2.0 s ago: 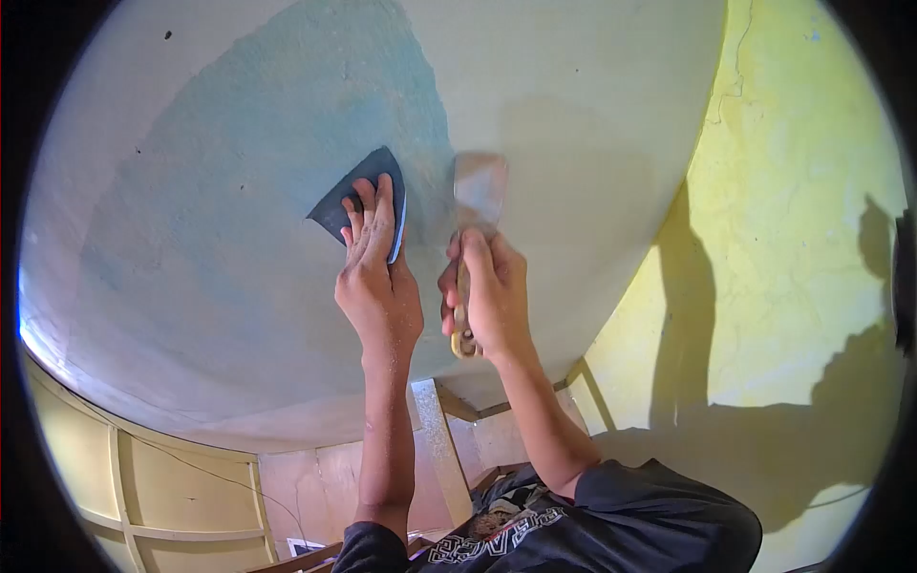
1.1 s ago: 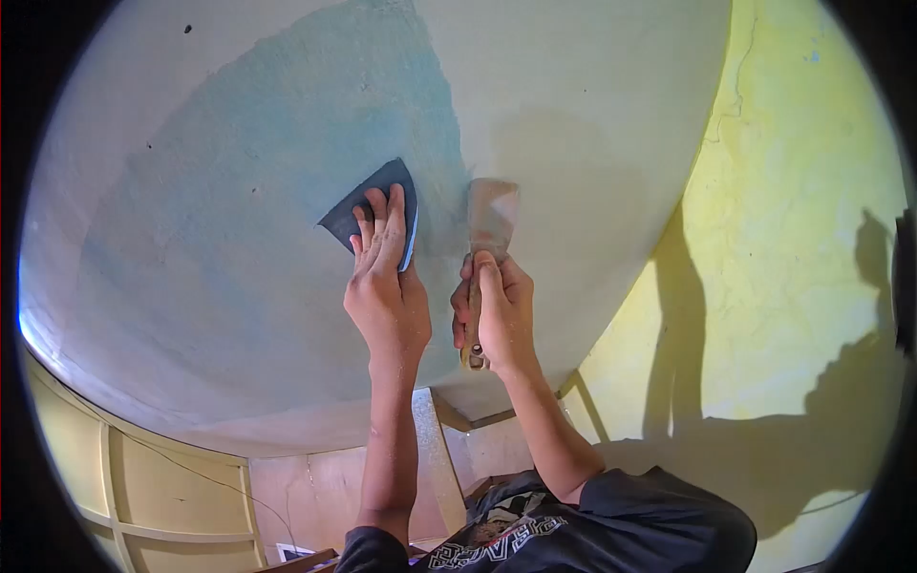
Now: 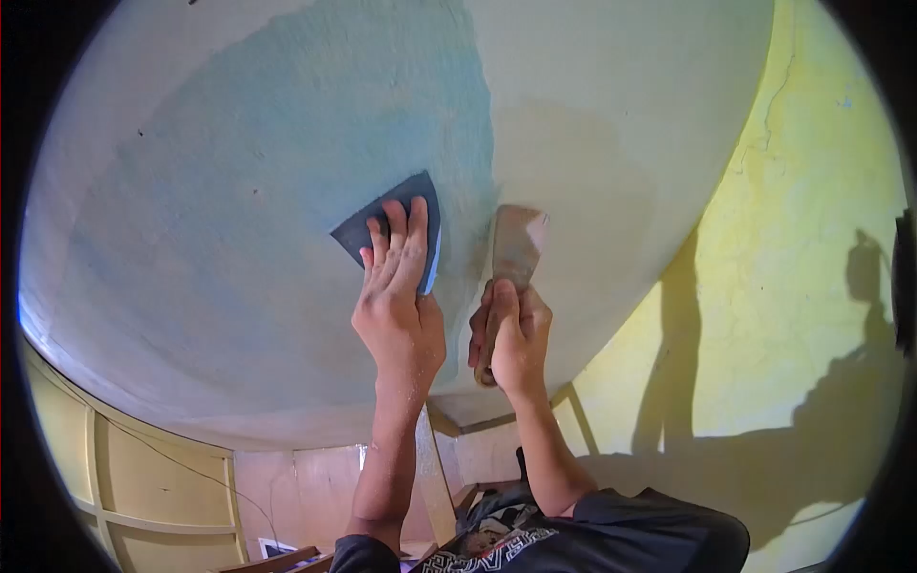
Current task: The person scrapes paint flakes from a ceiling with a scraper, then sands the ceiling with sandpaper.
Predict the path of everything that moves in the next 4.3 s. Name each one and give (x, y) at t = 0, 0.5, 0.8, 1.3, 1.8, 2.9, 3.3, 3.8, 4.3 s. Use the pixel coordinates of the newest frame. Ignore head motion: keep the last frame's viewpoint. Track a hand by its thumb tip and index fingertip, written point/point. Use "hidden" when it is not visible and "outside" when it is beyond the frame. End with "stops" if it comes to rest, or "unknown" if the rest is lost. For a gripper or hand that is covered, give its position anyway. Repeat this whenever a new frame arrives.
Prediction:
metal scraper with yellow handle: (509, 275) (525, 257) (518, 263) (504, 276) (501, 278) (508, 264) stops
left hand: (403, 285)/(414, 203) (402, 288)/(413, 205) (406, 271)/(411, 204) (403, 272)/(411, 203) (402, 280)/(412, 202) (403, 268)/(411, 201) (405, 267)/(412, 203) (403, 272)/(413, 203) (414, 259)/(415, 200)

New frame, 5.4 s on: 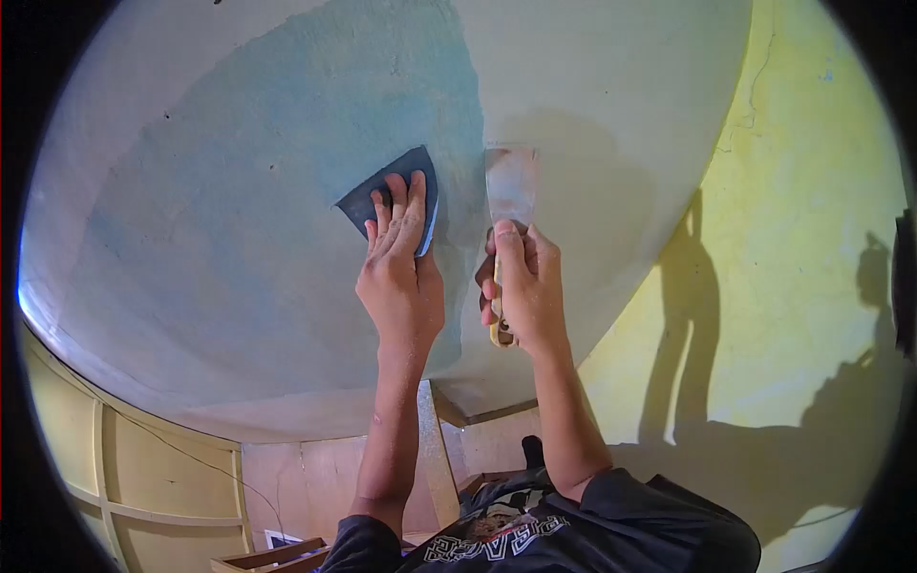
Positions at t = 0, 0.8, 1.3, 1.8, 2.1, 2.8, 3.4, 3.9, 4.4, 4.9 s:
left hand: (416, 226)/(416, 177) (423, 222)/(421, 174) (422, 226)/(421, 178) (418, 232)/(421, 175) (412, 241)/(420, 178) (417, 229)/(418, 178) (408, 250)/(416, 178) (414, 238)/(418, 180) (412, 252)/(419, 181) (422, 227)/(421, 178)

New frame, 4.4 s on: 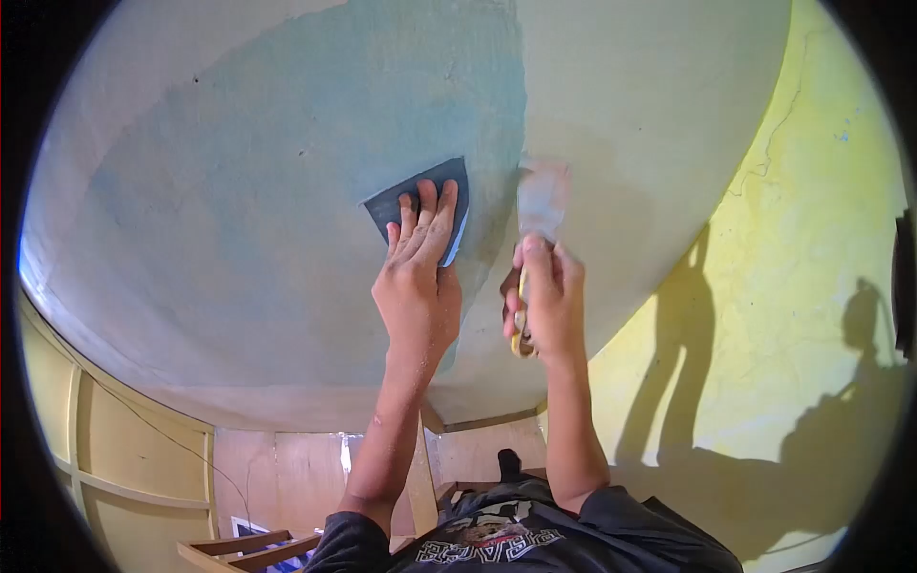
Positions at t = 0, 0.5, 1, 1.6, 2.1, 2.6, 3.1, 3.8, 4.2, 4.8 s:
dark blue sandpaper sheet: (421, 208) (424, 207) (427, 208) (422, 208) (420, 209) (424, 207) (421, 213) (437, 186) stops
metal scraper with yellow handle: (537, 235) (548, 242) (553, 238) (549, 227) (539, 232) (542, 229) (547, 231) (550, 229) (550, 229) (549, 215)
left hand: (429, 261)/(447, 188) (444, 237)/(451, 186) (434, 255)/(455, 186) (429, 257)/(448, 187) (429, 255)/(446, 187) (447, 236)/(449, 187) (426, 260)/(447, 191) (437, 237)/(484, 160) stops
right hand: (527, 237)/(517, 269) (540, 244)/(528, 272) (549, 237)/(535, 269) (545, 230)/(531, 261) (532, 233)/(519, 266) (537, 227)/(524, 258) (541, 228)/(529, 259) (544, 224)/(533, 263) (545, 228)/(534, 261) (542, 215)/(530, 253)

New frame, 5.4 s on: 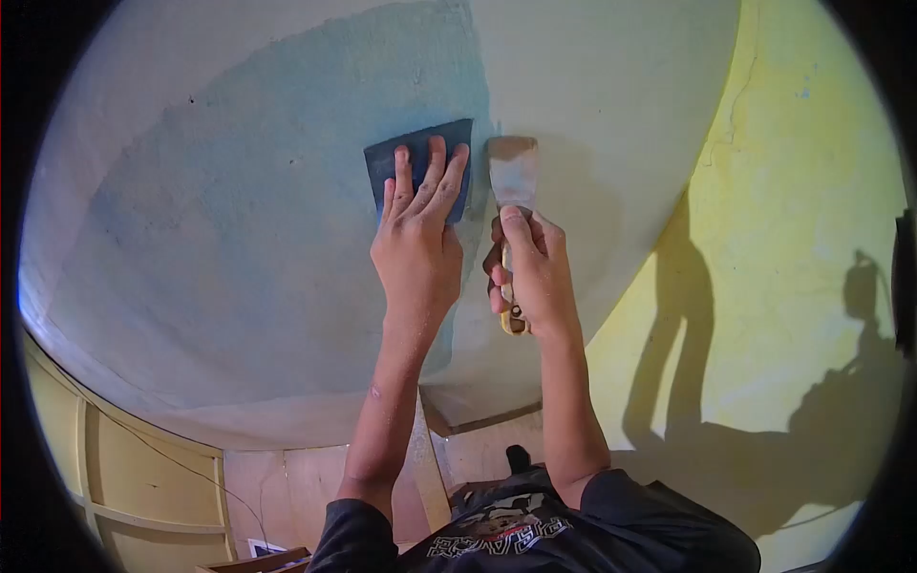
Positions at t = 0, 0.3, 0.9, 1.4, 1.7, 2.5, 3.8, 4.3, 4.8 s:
metal scraper with yellow handle: (514, 208) (509, 196) (510, 199) (515, 198) (517, 185) (512, 182) (503, 186) (514, 195) (518, 198)
right hand: (508, 206)/(498, 242) (504, 200)/(495, 237) (504, 193)/(490, 227) (506, 196)/(498, 232) (511, 188)/(498, 224) (507, 184)/(495, 220) (498, 187)/(487, 221) (509, 194)/(498, 232) (514, 198)/(502, 230)

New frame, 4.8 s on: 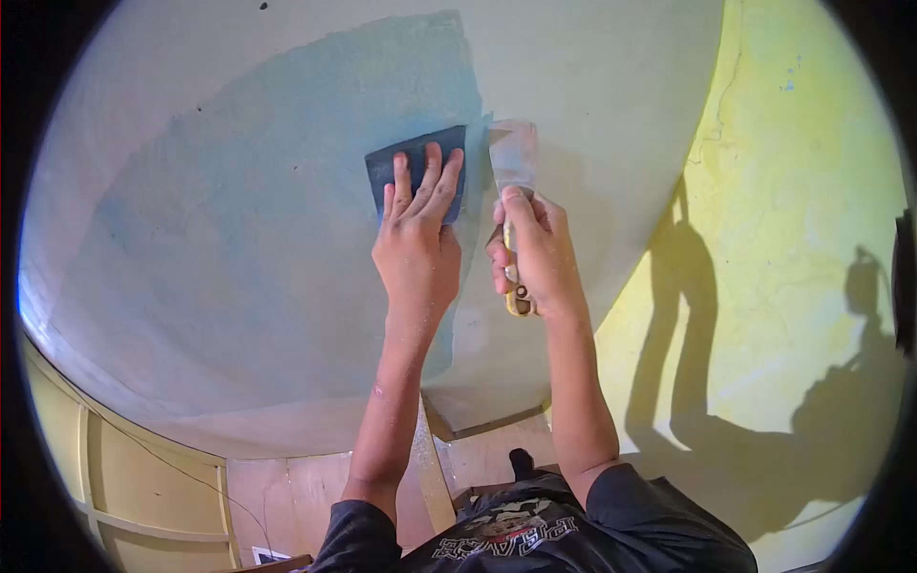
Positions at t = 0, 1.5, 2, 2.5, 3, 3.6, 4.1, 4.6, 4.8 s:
dark blue sandpaper sheet: (417, 175) (416, 171) (420, 171) (419, 171) (422, 171) (420, 166) (495, 176) (480, 108) (494, 204)
metal scraper with yellow handle: (514, 189) (507, 178) (509, 184) (517, 171) (515, 173) (520, 182) (628, 229) (615, 248) (611, 252)
left hand: (426, 221)/(459, 153) (427, 219)/(457, 152) (428, 219)/(457, 151) (427, 219)/(456, 151) (431, 216)/(463, 150) (424, 217)/(459, 144) (494, 217)/(526, 159) (477, 156)/(515, 87) (502, 239)/(516, 175)
right hand: (510, 189)/(499, 221) (501, 178)/(489, 213) (504, 185)/(495, 220) (511, 171)/(502, 207) (509, 173)/(501, 212) (518, 179)/(511, 216) (627, 227)/(619, 255) (615, 249)/(609, 275) (611, 253)/(607, 278)

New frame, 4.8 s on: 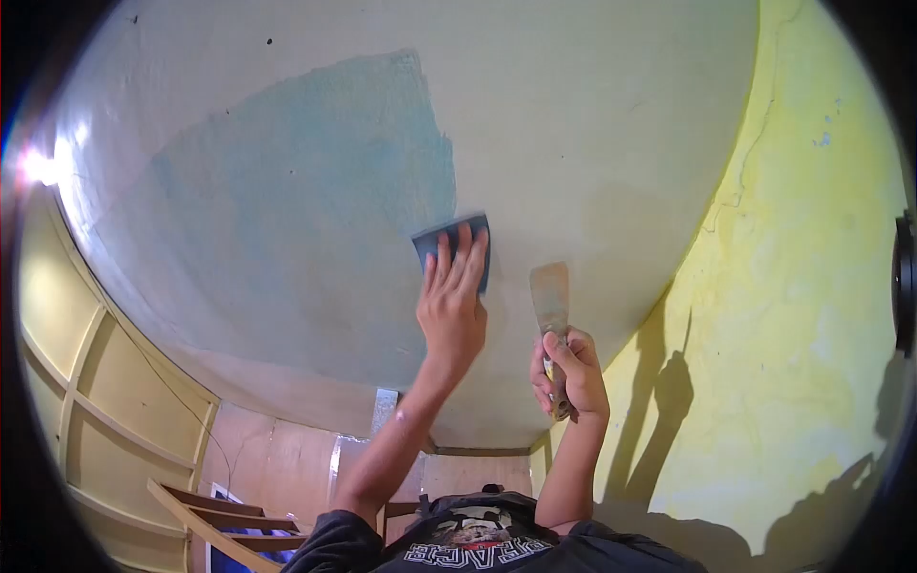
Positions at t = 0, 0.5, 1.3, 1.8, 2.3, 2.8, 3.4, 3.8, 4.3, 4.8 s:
dark blue sandpaper sheet: (453, 255) (399, 180) (400, 248) (399, 245) (396, 207) (389, 209) stops
metal scraper with yellow handle: (553, 331) (560, 312) (464, 222) (460, 219) (464, 221) (454, 217) (446, 220) (440, 215) (439, 216) (441, 223)
left hand: (456, 289)/(479, 232) (410, 236)/(432, 161) (410, 286)/(424, 223) (409, 287)/(424, 222) (406, 258)/(421, 186) (405, 250)/(416, 187) (395, 252)/(410, 189) (396, 252)/(413, 188) (400, 244)/(414, 189) (427, 230)/(417, 197)
right hand: (549, 332)/(543, 355) (553, 311)/(548, 329) (458, 221)/(445, 228) (451, 217)/(439, 221) (456, 221)/(439, 226) (448, 216)/(430, 221) (437, 220)/(421, 224) (434, 215)/(417, 224) (430, 217)/(416, 226) (428, 218)/(416, 231)

